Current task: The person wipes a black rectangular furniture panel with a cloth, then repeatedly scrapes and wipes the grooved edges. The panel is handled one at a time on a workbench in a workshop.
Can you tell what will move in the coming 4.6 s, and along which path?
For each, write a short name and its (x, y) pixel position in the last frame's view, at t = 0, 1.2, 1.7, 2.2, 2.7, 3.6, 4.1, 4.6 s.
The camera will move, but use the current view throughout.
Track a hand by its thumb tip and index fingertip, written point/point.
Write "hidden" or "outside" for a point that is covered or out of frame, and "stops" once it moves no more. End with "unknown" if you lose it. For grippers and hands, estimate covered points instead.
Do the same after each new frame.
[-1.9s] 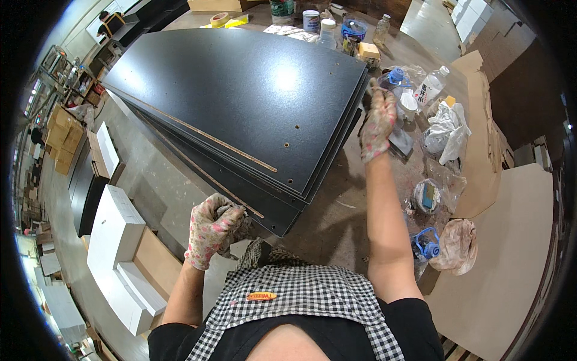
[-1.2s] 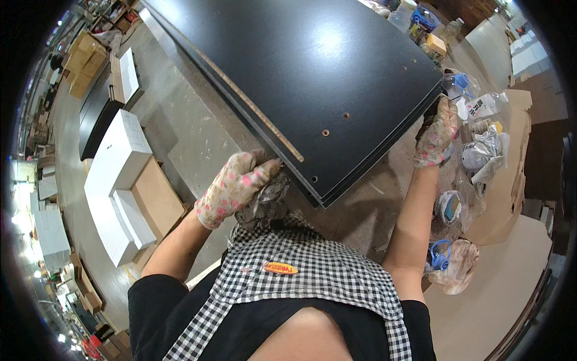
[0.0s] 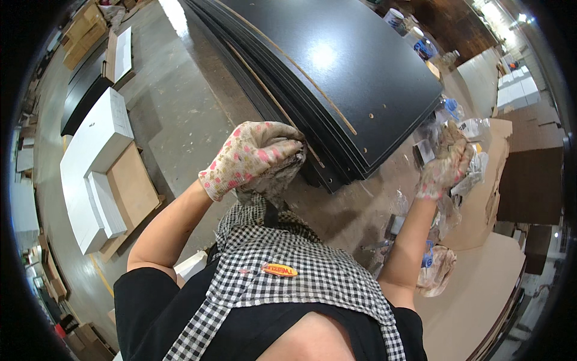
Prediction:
gray wiping cloth: (278, 179) (252, 225) (251, 194) (270, 159) (272, 160) (268, 150) (244, 132) (277, 169)
thin metal hook scraper: hidden (318, 166) (316, 170) (325, 177) (319, 181) (342, 167) hidden hidden
left hand: (302, 148)/(300, 139) (262, 215)/(260, 209) (244, 178)/(239, 173) (273, 149)/(282, 134) (271, 148)/(284, 137) (266, 136)/(272, 119) (262, 118)/(257, 104) (287, 176)/(285, 157)
right hand: (460, 141)/(457, 131) (341, 198)/(329, 167) (342, 204)/(330, 176) (336, 205)/(333, 176) (328, 210)/(327, 176) (348, 201)/(354, 172) (427, 171)/(426, 163) (420, 115)/(417, 109)

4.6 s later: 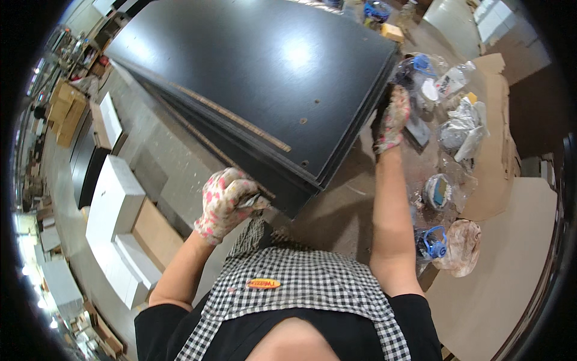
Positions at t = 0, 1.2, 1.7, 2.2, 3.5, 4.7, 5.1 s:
stack of black furniture panels: (263, 77) (253, 90) (258, 85) (264, 80) (270, 75) stops
gray wiping cloth: (250, 201) (270, 195) (278, 190) (226, 178) (264, 183) (267, 196) (251, 204)
left hand: (264, 204)/(253, 189) (278, 199)/(271, 181) (287, 190)/(280, 174) (291, 187)/(284, 173) (283, 186)/(277, 166) (275, 203)/(272, 174) (263, 203)/(254, 189)
right hand: (393, 87)/(388, 81) (400, 87)/(395, 86) (397, 84)/(392, 83) (396, 79)/(393, 79) (424, 103)/(423, 99) (333, 218)/(313, 189) (320, 221)/(305, 191)

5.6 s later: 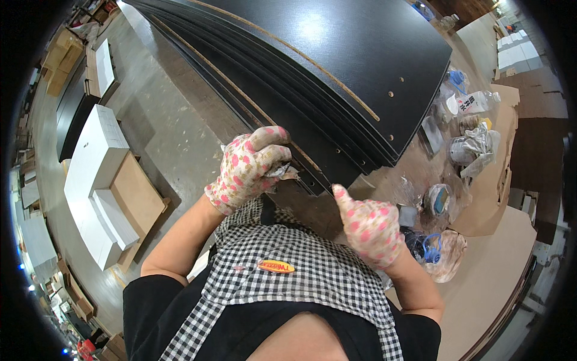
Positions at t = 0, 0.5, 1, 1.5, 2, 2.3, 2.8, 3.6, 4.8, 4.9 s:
stack of black furniture panels: (320, 49) (320, 49) (320, 49) (320, 49) (320, 49) (320, 49) (320, 49) (304, 51) (320, 49) (320, 49)
gray wiping cloth: (281, 171) (280, 170) (280, 169) (280, 170) (259, 159) (278, 126) (275, 162) (288, 168) (269, 184) (270, 186)
thin metal hook scraper: (328, 182) (328, 172) (322, 175) (330, 180) (395, 180) (431, 178) hidden hidden (315, 173) (307, 165)
left hand: (288, 174)/(287, 155) (287, 177)/(286, 155) (286, 174)/(285, 154) (288, 177)/(283, 157) (306, 180)/(324, 161) (267, 130)/(279, 98) (273, 166)/(277, 150) (299, 176)/(294, 154) (279, 191)/(273, 176) (279, 194)/(274, 179)
right hand: (348, 218)/(338, 186) (358, 204)/(344, 177) (342, 215)/(330, 179) (355, 212)/(346, 179) (396, 213)/(402, 188) (423, 200)/(422, 178) (438, 87)/(436, 80) (423, 97)/(414, 88) (335, 209)/(330, 184) (332, 206)/(322, 183)

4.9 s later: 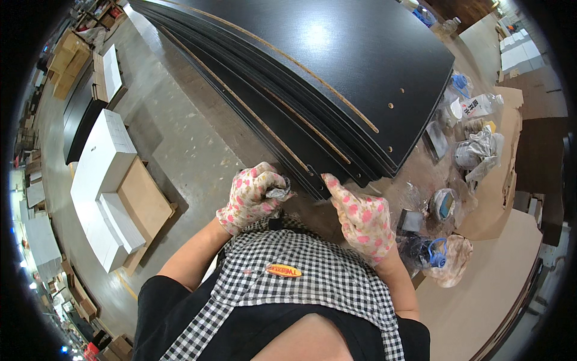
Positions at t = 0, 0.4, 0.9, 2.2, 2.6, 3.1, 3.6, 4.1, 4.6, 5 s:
gray wiping cloth: (278, 191) (279, 194) (279, 194) (286, 177) (287, 176) (287, 176) (287, 177) (284, 177) stops
thin metal hook scraper: (315, 171) (316, 172) (319, 174) (318, 182) (322, 176) (321, 179) (314, 176) (318, 171) (322, 178) (320, 178)
left hand: (287, 199)/(282, 185) (287, 201)/(282, 188) (285, 200)/(281, 189) (288, 183)/(289, 167) (292, 179)/(292, 166) (293, 181)/(290, 167) (296, 183)/(290, 168) (296, 182)/(289, 168) (291, 180)/(286, 166) (292, 179)/(285, 165)
right hand: (339, 211)/(329, 188) (351, 212)/(333, 182) (349, 220)/(334, 195) (340, 227)/(328, 189) (338, 201)/(333, 174) (338, 204)/(334, 183) (356, 203)/(332, 175) (352, 205)/(329, 176) (358, 212)/(334, 182) (351, 214)/(331, 183)

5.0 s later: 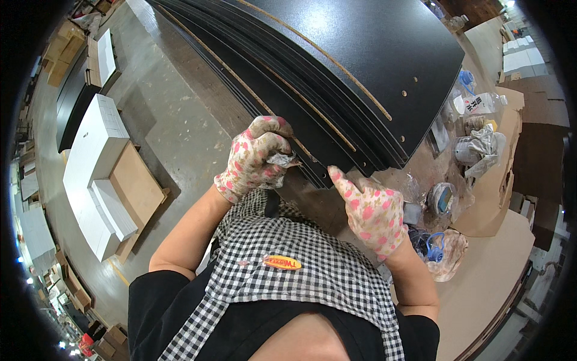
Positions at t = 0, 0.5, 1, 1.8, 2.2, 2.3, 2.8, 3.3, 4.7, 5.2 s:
stack of black furniture panels: (338, 42) (338, 42) (338, 42) (338, 42) (338, 42) (338, 42) (338, 42) (338, 42) (323, 47) (337, 29)
gray wiping cloth: (281, 161) (283, 159) (287, 156) (294, 153) (267, 148) (276, 137) (265, 125) (246, 115) (242, 135) (252, 141)
thin metal hook scraper: (322, 164) (322, 165) (318, 163) (327, 161) (361, 162) (370, 167) (421, 195) hidden hidden hidden
left hand: (292, 164)/(286, 149) (294, 163)/(287, 149) (295, 159)/(291, 144) (295, 155)/(297, 140) (279, 130)/(271, 119) (294, 142)/(293, 126) (275, 116)/(286, 93) (234, 114)/(239, 100) (308, 162)/(319, 147) (332, 147)/(336, 131)
right hand: (353, 203)/(334, 170) (346, 204)/(334, 170) (335, 206)/(327, 173) (348, 209)/(337, 172) (372, 210)/(369, 178) (376, 215)/(376, 183) (411, 212)/(426, 185) (430, 144)/(431, 134) (430, 93)/(422, 78) (434, 91)/(426, 81)

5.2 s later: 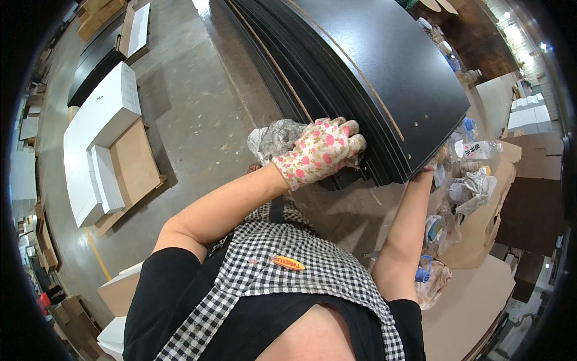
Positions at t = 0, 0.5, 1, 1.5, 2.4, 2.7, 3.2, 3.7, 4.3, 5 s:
stack of black furniture panels: (370, 63) (373, 75) stops
gray wiping cloth: (279, 140) (297, 157) (261, 160) (273, 165) (287, 163) (283, 164) (278, 163) (285, 166) (279, 144) (309, 139)
thin metal hook scraper: hidden (343, 171) (328, 171) (332, 179) (328, 178) (331, 183) (328, 177) (327, 174) (333, 173) (326, 166)
left hand: (348, 161)/(355, 148) (277, 117)/(276, 111) (263, 138)/(260, 133) (278, 161)/(275, 147) (293, 169)/(296, 154) (289, 168)/(290, 154) (284, 165)/(285, 153) (288, 169)/(288, 156) (289, 141)/(284, 128) (302, 149)/(311, 140)
right hand: (439, 134)/(433, 123) (355, 212)/(353, 182) (349, 211)/(342, 174) (354, 216)/(345, 182) (337, 220)/(334, 186) (342, 224)/(339, 189) (341, 219)/(336, 184) (340, 218)/(335, 182) (347, 213)/(345, 182) (337, 203)/(338, 171)

